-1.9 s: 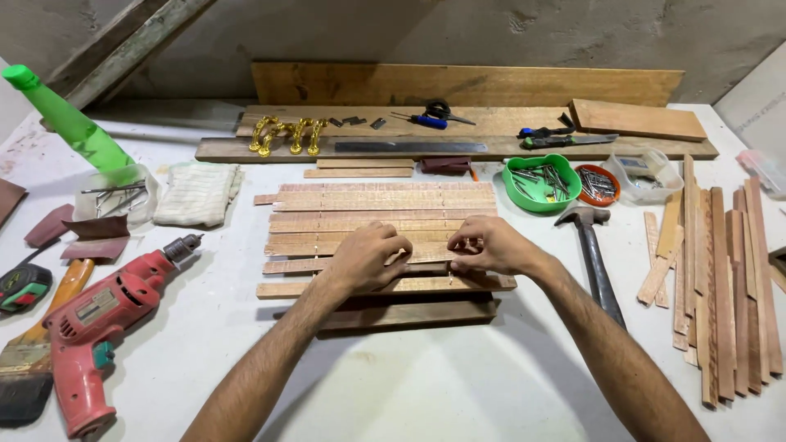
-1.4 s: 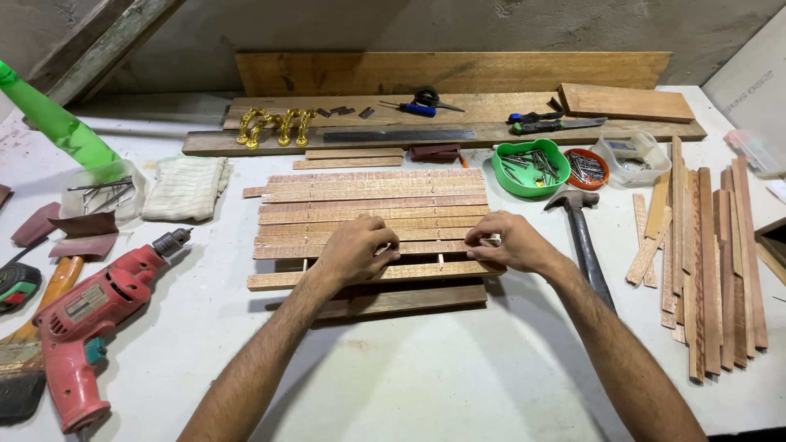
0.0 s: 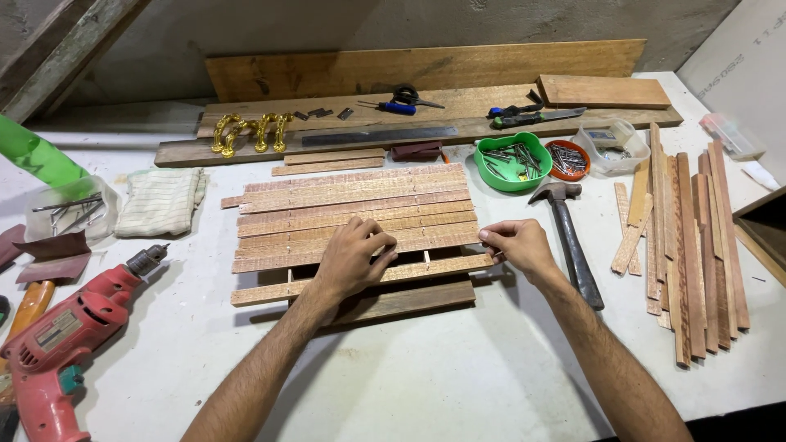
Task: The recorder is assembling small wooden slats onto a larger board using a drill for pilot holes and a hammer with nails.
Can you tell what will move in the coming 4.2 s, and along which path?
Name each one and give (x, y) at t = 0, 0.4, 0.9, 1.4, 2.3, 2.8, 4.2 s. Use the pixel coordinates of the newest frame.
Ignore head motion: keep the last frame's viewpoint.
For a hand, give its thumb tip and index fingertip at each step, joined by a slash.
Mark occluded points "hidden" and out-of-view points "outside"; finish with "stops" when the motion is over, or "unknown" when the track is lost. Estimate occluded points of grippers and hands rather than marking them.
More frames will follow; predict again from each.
red electric drill: (69, 331) (69, 331) (69, 331) (69, 331) (69, 331) (67, 336) (123, 278)
left hand: (396, 256)/(390, 247) (396, 256)/(387, 250) (397, 255)/(388, 250) (396, 255)/(388, 248) (134, 326)/(122, 316) (25, 392)/outside (61, 346)/(72, 306)
right hand: (484, 235)/(483, 234) (481, 239)/(482, 234) (483, 241)/(483, 239) (483, 242)/(484, 236) (238, 267)/(235, 242) (126, 325)/(74, 282) (162, 326)/(109, 242)

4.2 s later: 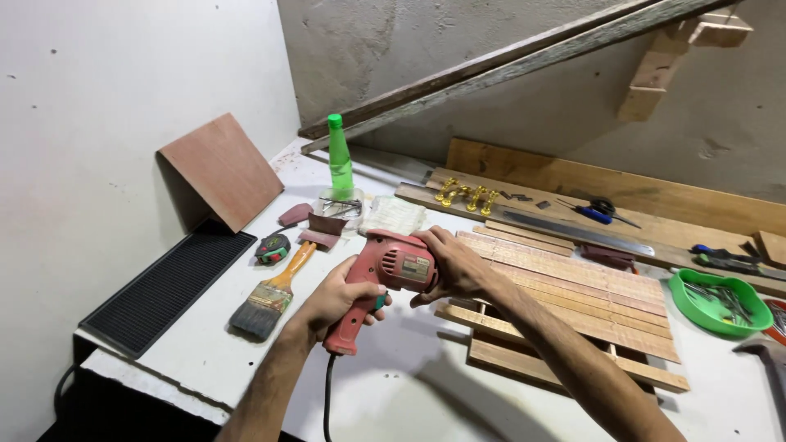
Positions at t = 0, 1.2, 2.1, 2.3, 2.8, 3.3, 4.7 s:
red electric drill: (391, 264) (420, 263) (446, 259) (487, 265) (559, 285) (553, 283) (434, 266)
left hand: (382, 288)/(383, 268) (416, 278)/(416, 265) (446, 278)/(440, 264) (490, 281)/(489, 267) (575, 299)/(572, 287) (570, 295)/(566, 283) (431, 285)/(411, 267)
right hand: (416, 307)/(411, 237) (436, 313)/(436, 240) (464, 312)/(471, 238) (509, 318)/(514, 242) (582, 338)/(594, 269) (571, 336)/(587, 267) (466, 308)/(456, 235)

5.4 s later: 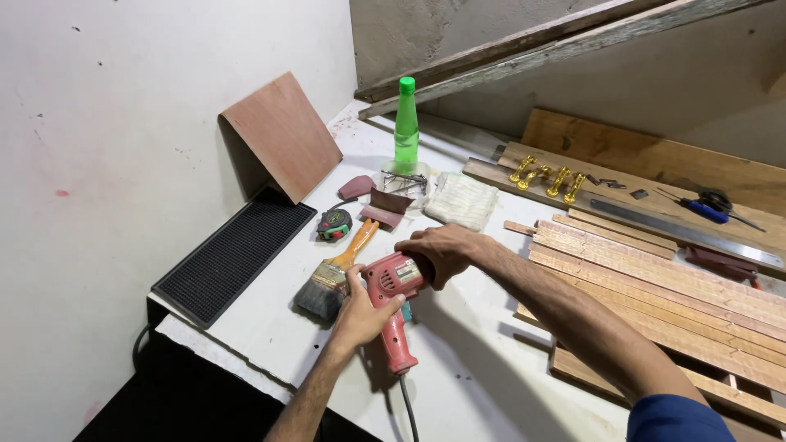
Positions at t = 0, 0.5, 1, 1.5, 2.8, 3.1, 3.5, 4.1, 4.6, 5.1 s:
thin wooden slat: (675, 355) (675, 355) (675, 355) (675, 355) (645, 339) (660, 343) (646, 345) stops
red electric drill: (394, 280) (397, 281) (404, 267) (424, 275) stops
left hand: (400, 298)/(359, 265) (400, 300)/(361, 271) (447, 283)/(436, 256) (722, 363)/(716, 340) (748, 379)/(741, 365) outside outside outside outside outside
right hand: (440, 287)/(396, 248) (440, 282)/(393, 251) (467, 277)/(443, 235) outside outside outside outside outside outside outside

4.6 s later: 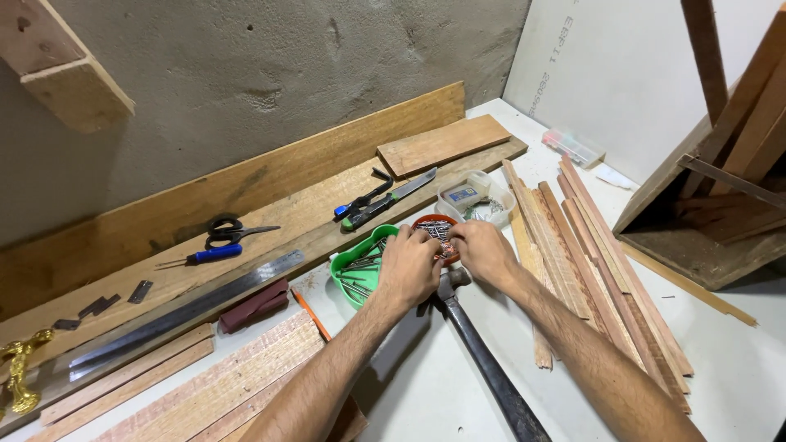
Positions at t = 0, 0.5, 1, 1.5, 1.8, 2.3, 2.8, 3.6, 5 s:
black-handled claw hammer: (483, 354) (483, 354) (490, 370) outside outside outside outside outside outside
small metal nail: hidden (457, 278) (379, 382) outside outside outside outside outside outside
left hand: (439, 266)/(435, 254) (451, 302)/(451, 294) (385, 380)/(389, 368) outside outside outside outside outside outside
right hand: (454, 239)/(451, 236) (459, 291)/(456, 270) (452, 350)/(471, 335) outside/(363, 436) outside outside/(345, 430) outside/(330, 440) outside outside

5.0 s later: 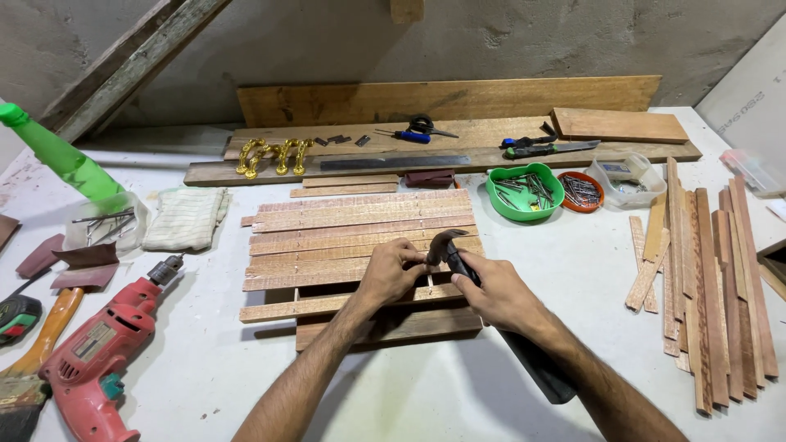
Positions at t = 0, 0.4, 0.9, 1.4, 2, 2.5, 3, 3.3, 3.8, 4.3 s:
black-handled claw hammer: (501, 317) (497, 311) (496, 320) (491, 310) (493, 309) (491, 316) (540, 304) (557, 312) (552, 317) (552, 317)
left hand: (430, 267)/(432, 260) (428, 267)/(427, 261) (413, 265)/(410, 254) (413, 266)/(410, 256) (415, 266)/(412, 255) (415, 264)/(413, 254) (447, 255)/(448, 245) (509, 263)/(512, 255) (568, 233)/(569, 227) (591, 184)/(592, 179)
right hand: (451, 276)/(453, 274) (454, 269)/(453, 252) (448, 279)/(446, 271) (451, 267)/(452, 249) (451, 271)/(450, 260) (449, 278)/(449, 270) (520, 268)/(529, 249) (543, 280)/(557, 264) (580, 242)/(587, 234) (605, 191)/(609, 192)

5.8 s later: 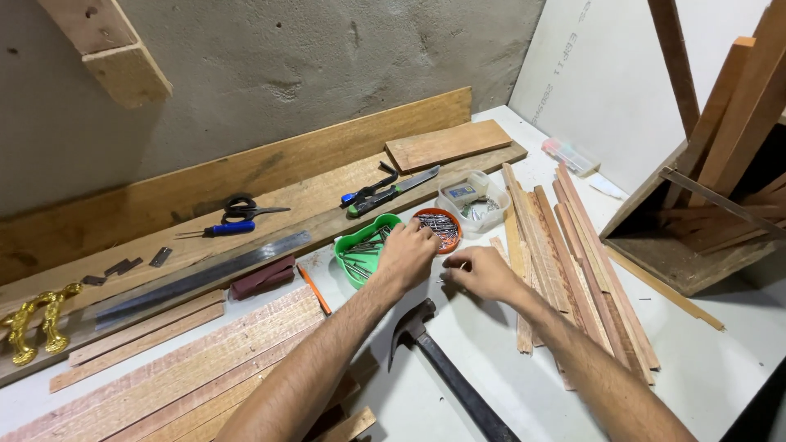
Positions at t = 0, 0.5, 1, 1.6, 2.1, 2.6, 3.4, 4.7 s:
black-handled claw hammer: (451, 374) (451, 374) (451, 374) (472, 357) (323, 434) outside outside outside
small metal nail: hidden (441, 257) (431, 299) (257, 397) outside outside outside outside
left hand: (423, 254)/(430, 247) (431, 263)/(431, 261) (429, 300)/(429, 294) (258, 407)/(258, 397) outside outside outside outside
right hand: (447, 273)/(447, 265) (446, 263)/(445, 258) (433, 317)/(443, 313) (419, 372)/(434, 359) outside outside outside outside

